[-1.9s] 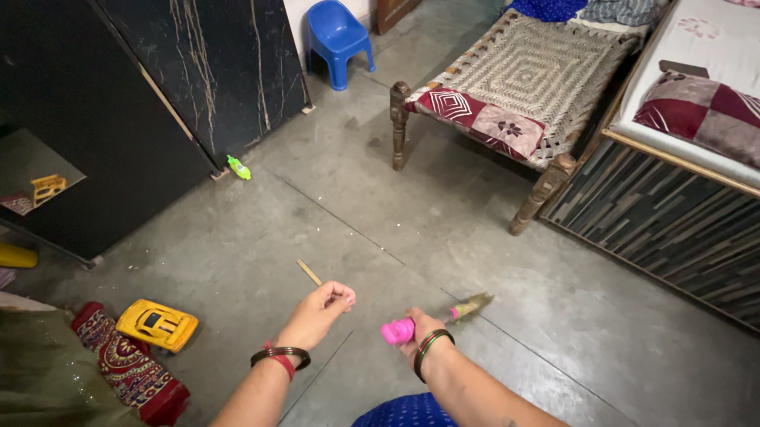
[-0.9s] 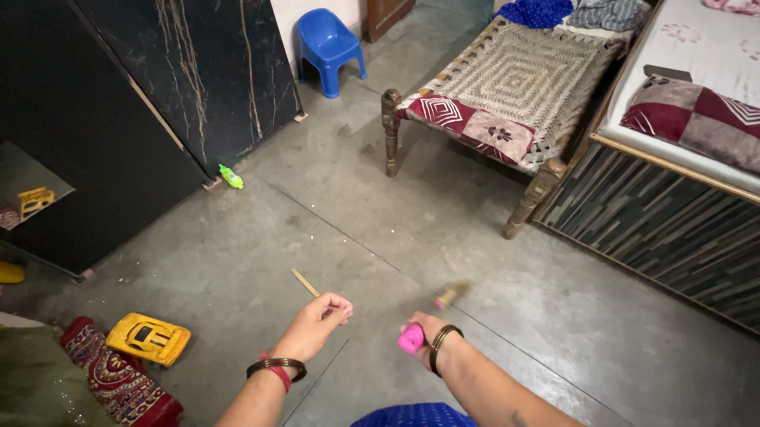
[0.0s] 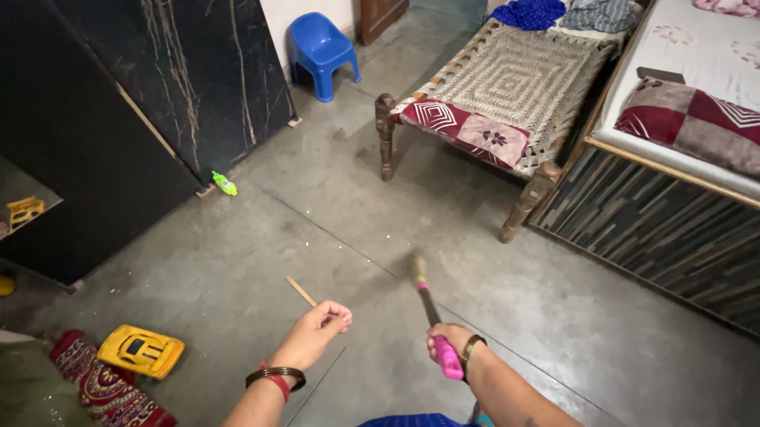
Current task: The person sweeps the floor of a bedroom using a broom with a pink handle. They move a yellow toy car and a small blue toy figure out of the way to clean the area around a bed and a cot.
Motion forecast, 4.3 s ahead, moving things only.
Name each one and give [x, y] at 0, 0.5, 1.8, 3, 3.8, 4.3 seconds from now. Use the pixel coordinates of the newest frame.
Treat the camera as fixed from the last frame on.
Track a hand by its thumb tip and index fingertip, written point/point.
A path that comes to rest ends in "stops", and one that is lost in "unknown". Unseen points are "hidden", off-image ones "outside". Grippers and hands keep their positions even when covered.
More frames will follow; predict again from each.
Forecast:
grass broom with pink handle: [430, 308] [474, 289] [506, 257] [431, 268] [403, 289] [410, 294]
left hand: [345, 318]/[347, 321] [366, 300]/[368, 302] [431, 262]/[428, 266] [341, 277]/[342, 278] [317, 297]/[320, 297] [302, 312]/[307, 314]
right hand: [428, 329]/[429, 332] [456, 298]/[459, 301] [496, 276]/[498, 279] [435, 289]/[439, 286] [387, 309]/[391, 312] [376, 291]/[376, 294]

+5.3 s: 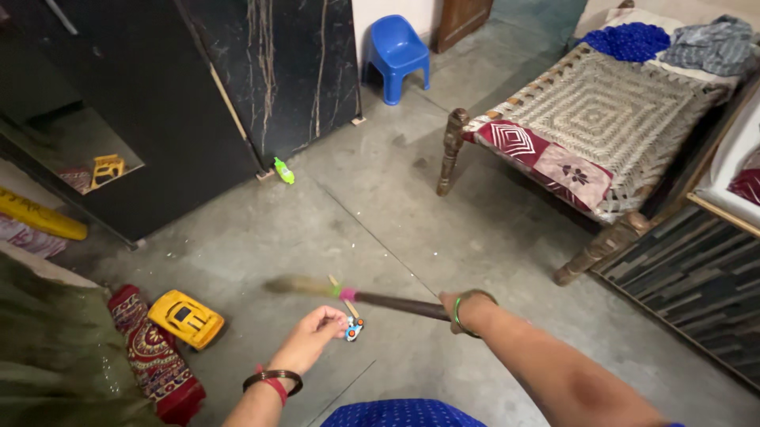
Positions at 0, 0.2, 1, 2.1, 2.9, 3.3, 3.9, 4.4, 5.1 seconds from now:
grass broom with pink handle: [386, 302] [385, 335] [321, 381] [386, 319] [420, 334] [475, 332] [450, 332] [441, 326] [413, 353]
left hand: [343, 321]/[346, 318] [325, 319]/[328, 319] outside/[191, 423] [254, 351]/[262, 346] [307, 326]/[314, 324] [332, 318]/[338, 317] [333, 318]/[338, 317] [310, 319]/[314, 316] [303, 309]/[310, 309]
right hand: [458, 333]/[449, 310] [443, 333]/[427, 311] [365, 355]/[360, 342] [437, 322]/[436, 309] [473, 338]/[465, 322] [531, 339]/[523, 327] [502, 343]/[493, 330] [489, 341]/[485, 328] [462, 358]/[458, 342]

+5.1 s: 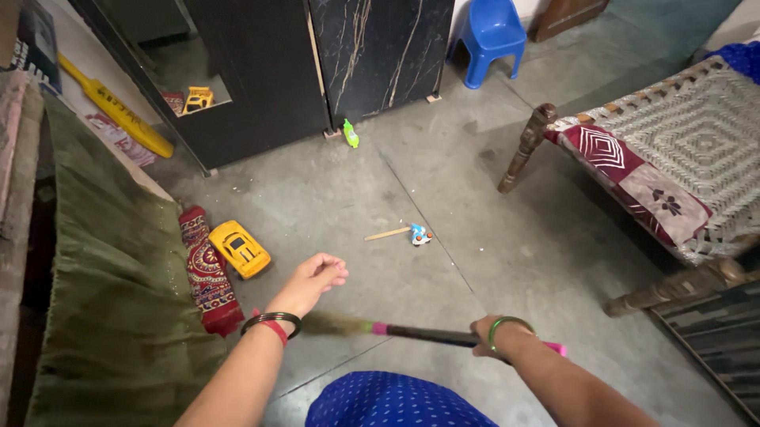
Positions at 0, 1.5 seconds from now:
grass broom with pink handle: [430, 336] [469, 185]
left hand: [335, 265]/[341, 267] [428, 187]/[426, 191]
right hand: [477, 354]/[477, 338] [472, 215]/[478, 220]

